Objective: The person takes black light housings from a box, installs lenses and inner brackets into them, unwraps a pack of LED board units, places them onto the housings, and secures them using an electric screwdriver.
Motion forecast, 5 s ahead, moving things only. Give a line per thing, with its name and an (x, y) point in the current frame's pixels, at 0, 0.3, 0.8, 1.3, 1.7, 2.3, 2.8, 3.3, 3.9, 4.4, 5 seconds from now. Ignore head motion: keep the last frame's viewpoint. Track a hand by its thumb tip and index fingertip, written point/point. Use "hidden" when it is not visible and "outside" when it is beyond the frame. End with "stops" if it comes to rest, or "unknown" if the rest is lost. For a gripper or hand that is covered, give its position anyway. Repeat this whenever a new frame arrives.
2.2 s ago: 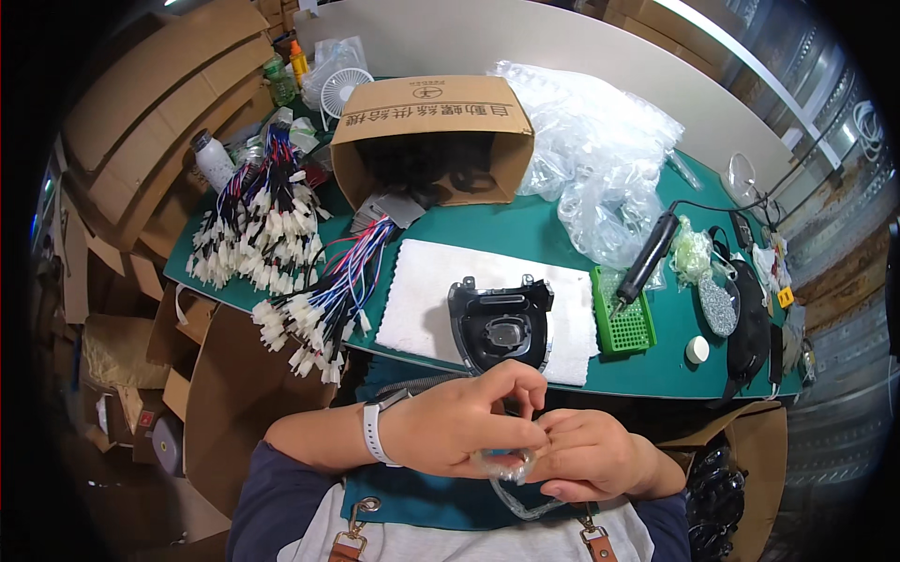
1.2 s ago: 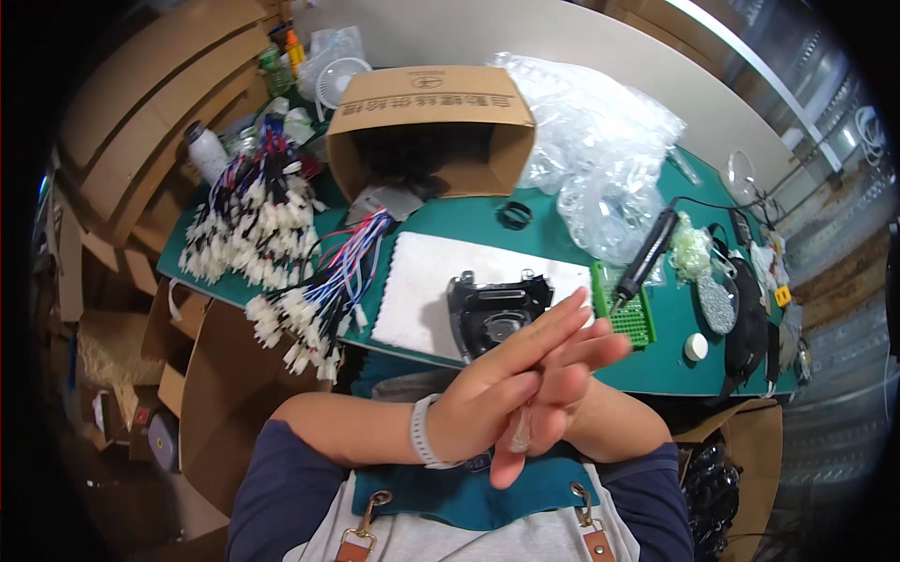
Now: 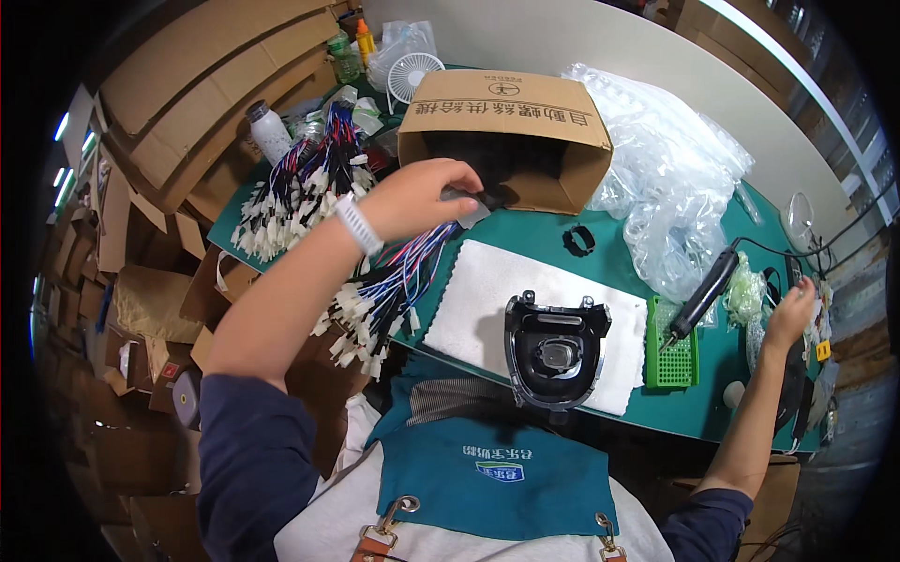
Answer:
LED board with wires: (468, 209) (468, 207) (472, 189) (186, 109) (549, 349) (566, 346) (565, 345) (565, 347) (564, 349) (555, 335) (567, 338)
black electric screwdriver: (703, 295) (703, 295) (701, 288) (714, 289) (764, 314) (665, 307) (622, 304) (597, 306) (553, 295) (721, 341) (697, 294)
left hand: (471, 217)/(475, 194) (449, 232)/(467, 190) (456, 219)/(471, 159) (197, 139)/(181, 90) (537, 400)/(539, 314) (582, 381)/(572, 316) (576, 383)/(574, 321) (574, 384)/(571, 322) (577, 377)/(573, 322) (548, 370)/(541, 305) (551, 380)/(550, 317)
right hand: (791, 286)/(800, 277) (725, 298)/(749, 268) (693, 295)/(726, 276) (700, 287)/(732, 284) (786, 313)/(790, 275) (746, 371)/(735, 289) (701, 366)/(702, 291) (702, 369)/(707, 292) (615, 349)/(637, 275) (785, 381)/(792, 317) (742, 332)/(745, 295)

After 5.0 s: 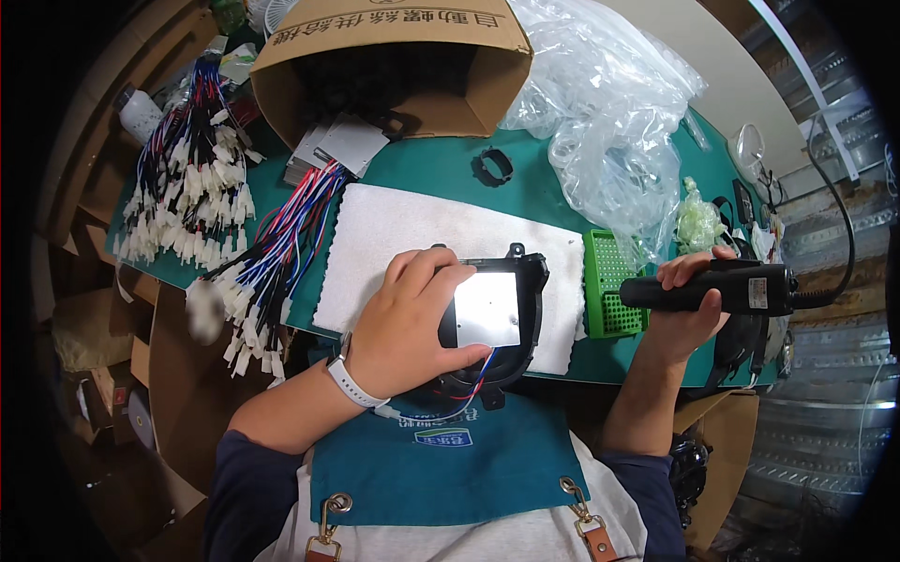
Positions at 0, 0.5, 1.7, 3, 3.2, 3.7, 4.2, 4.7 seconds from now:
black light housing: (488, 316) (488, 314) (479, 315) (471, 321) (466, 321) (479, 325) (287, 452) hidden
LED board with wires: (487, 309) (484, 308) (494, 307) (493, 301) (491, 301) (512, 319) (289, 443) hidden
black electric screwdriver: (706, 291) (705, 286) (643, 371) (334, 445) (388, 404) (733, 213) (667, 215) (667, 215)
left hand: (477, 350)/(466, 272) (471, 348)/(465, 271) (489, 345)/(479, 272) (487, 345)/(482, 270) (491, 347)/(483, 269) (526, 367)/(509, 278) (348, 435)/(356, 344) (290, 393)/(300, 309)
right hand: (720, 294)/(716, 243) (722, 285)/(720, 244) (768, 427)/(760, 280) (569, 449)/(560, 270) (623, 436)/(616, 256) (751, 188)/(757, 170) (714, 246)/(742, 230) (642, 430)/(639, 434)

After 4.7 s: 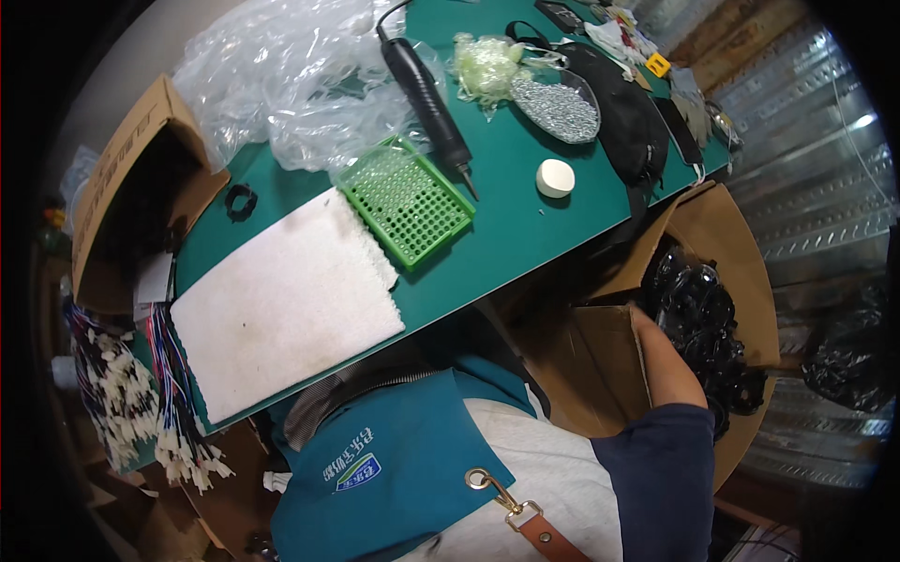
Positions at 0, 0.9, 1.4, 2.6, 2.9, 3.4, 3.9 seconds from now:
black light housing: hidden (696, 236) (231, 369) (183, 367) stops
black light housing: hidden hidden hidden (744, 183) (296, 335) (297, 308) (280, 317)
left hand: (215, 489)/(187, 427) (284, 516)/(170, 410) (217, 424)/(201, 362) (387, 459)/(330, 377) (348, 374)/(259, 299) (315, 346)/(263, 304) (204, 448)/(147, 382)
right hand: (626, 290)/(628, 296) (615, 392)/(655, 240) (742, 224)/(753, 223) (799, 256)/(797, 180) (360, 361)/(307, 244) (385, 90)/(388, 88) (366, 103)/(362, 93)

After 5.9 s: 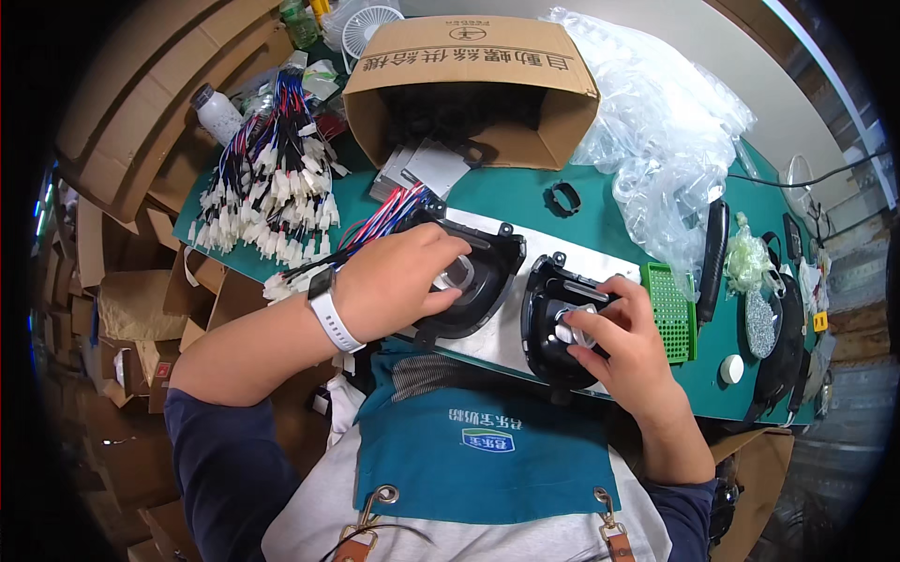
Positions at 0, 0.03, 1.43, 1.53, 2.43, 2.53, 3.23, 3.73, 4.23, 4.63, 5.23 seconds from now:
black ring bracket: (562, 200) (562, 200) (562, 200) (562, 200) (562, 200) (562, 200) (595, 322) (574, 330) stops
left hand: (452, 299)/(464, 257) (450, 296)/(463, 256) (433, 341)/(459, 300) (436, 342)/(460, 299) (456, 191)/(461, 167) (467, 163)/(467, 149) (431, 306)/(455, 261) (433, 296)/(450, 278) (430, 291)/(433, 281) (428, 291)/(426, 284) (433, 327)/(458, 262)
right hand: (583, 347)/(571, 318) (584, 348)/(573, 319) (576, 376)/(568, 332) (576, 377)/(567, 332) (585, 349)/(579, 324) (598, 272)/(597, 243) (611, 347)/(604, 329) (595, 353)/(575, 324) (596, 353)/(577, 330) (596, 352)/(578, 328) (588, 374)/(593, 318)

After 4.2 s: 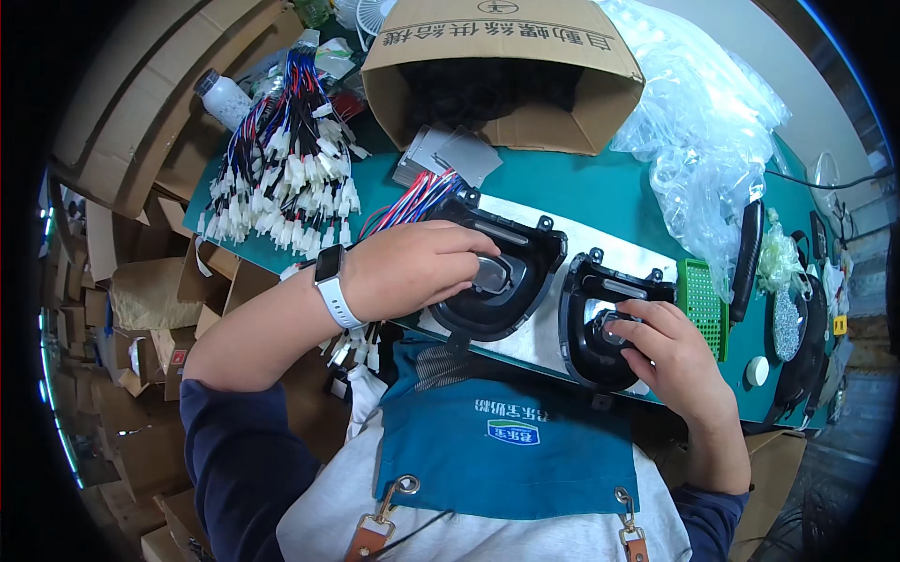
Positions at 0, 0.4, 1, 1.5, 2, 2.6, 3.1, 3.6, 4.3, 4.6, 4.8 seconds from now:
black electric screwdriver: (747, 259) (747, 259) (747, 259) (747, 259) (747, 259) (747, 259) (747, 259) (747, 259) (747, 259) (745, 250) (767, 257)
black light housing: (492, 274) (492, 274) (492, 274) (485, 283) (481, 277) (509, 254) (501, 253) stops
black light housing: (613, 326) (613, 326) (613, 326) (614, 323) (613, 322) (601, 340) (601, 347) (599, 346) (606, 350) stops
clear lens: (489, 275) (489, 275) (489, 275) (481, 285) (481, 277) (508, 252) (499, 252) stops
clear lens: (612, 329) (612, 329) (612, 329) (614, 327) (609, 327) (595, 341) (591, 341) (588, 337) (585, 325) hidden hidden
black ring bracket: (613, 330) (613, 330) (611, 331) (615, 328) (608, 328) (595, 341) (590, 342) (588, 338) (585, 327) hidden hidden
black ring bracket: (488, 275) (488, 276) (486, 278) (483, 285) (478, 278) (507, 253) (499, 253) stops
LED board with wires: (470, 159) (470, 159) (470, 159) (470, 159) (470, 159) (470, 159) (472, 161) (470, 162) hidden (601, 341) (614, 344)
left hand: (462, 283)/(466, 274) (459, 283)/(458, 276) (464, 322)/(494, 253) (475, 310)/(486, 257) (457, 369)/(476, 332) (478, 260)/(496, 209) (443, 170)/(474, 140) (447, 173)/(480, 137) unknown
right hand: (632, 353)/(615, 330) (631, 352)/(617, 327) (623, 375)/(633, 318) (588, 415)/(610, 360) (606, 405)/(606, 386) (602, 413)/(597, 406) (608, 440)/(626, 399) (617, 376)/(632, 328) (748, 281)/(772, 262) (731, 250)/(756, 235) (754, 249)/(769, 238)

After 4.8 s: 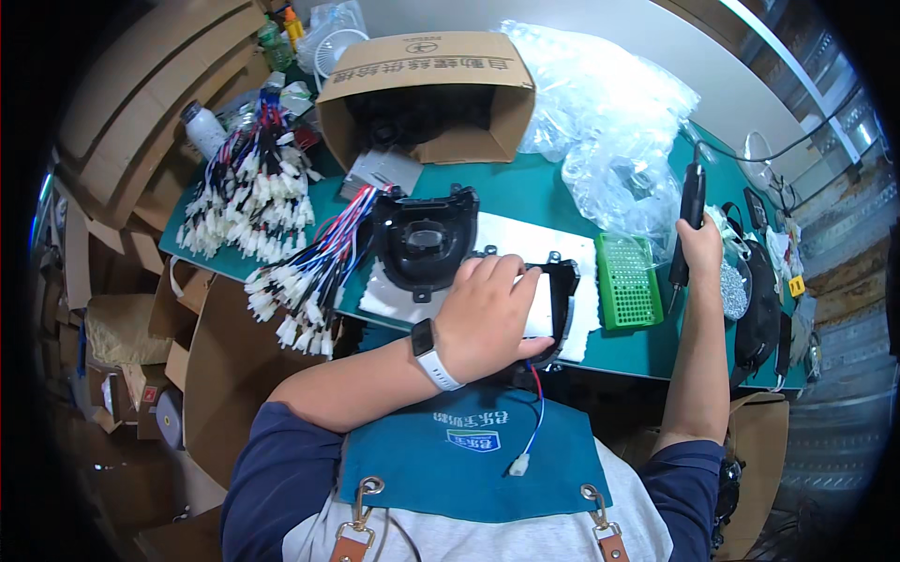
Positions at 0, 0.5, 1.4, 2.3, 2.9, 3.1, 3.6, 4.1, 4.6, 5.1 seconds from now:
black electric screwdriver: (689, 225) (738, 265) (687, 224) (638, 260) (594, 255) (585, 256) (599, 242) (699, 265) (688, 247) (691, 264)
LED board with wires: (532, 306) (526, 311) (528, 314) (531, 311) (540, 314) (542, 314) (539, 310) (532, 311) (540, 316) (548, 317)
right hand: (678, 224)/(694, 213) (768, 275)/(758, 243) (712, 267)/(691, 226) (713, 324)/(715, 256) (664, 325)/(680, 258) (645, 321)/(665, 260) (619, 308)/(626, 238) (712, 277)/(720, 243) (661, 246)/(688, 230) (679, 261)/(704, 241)

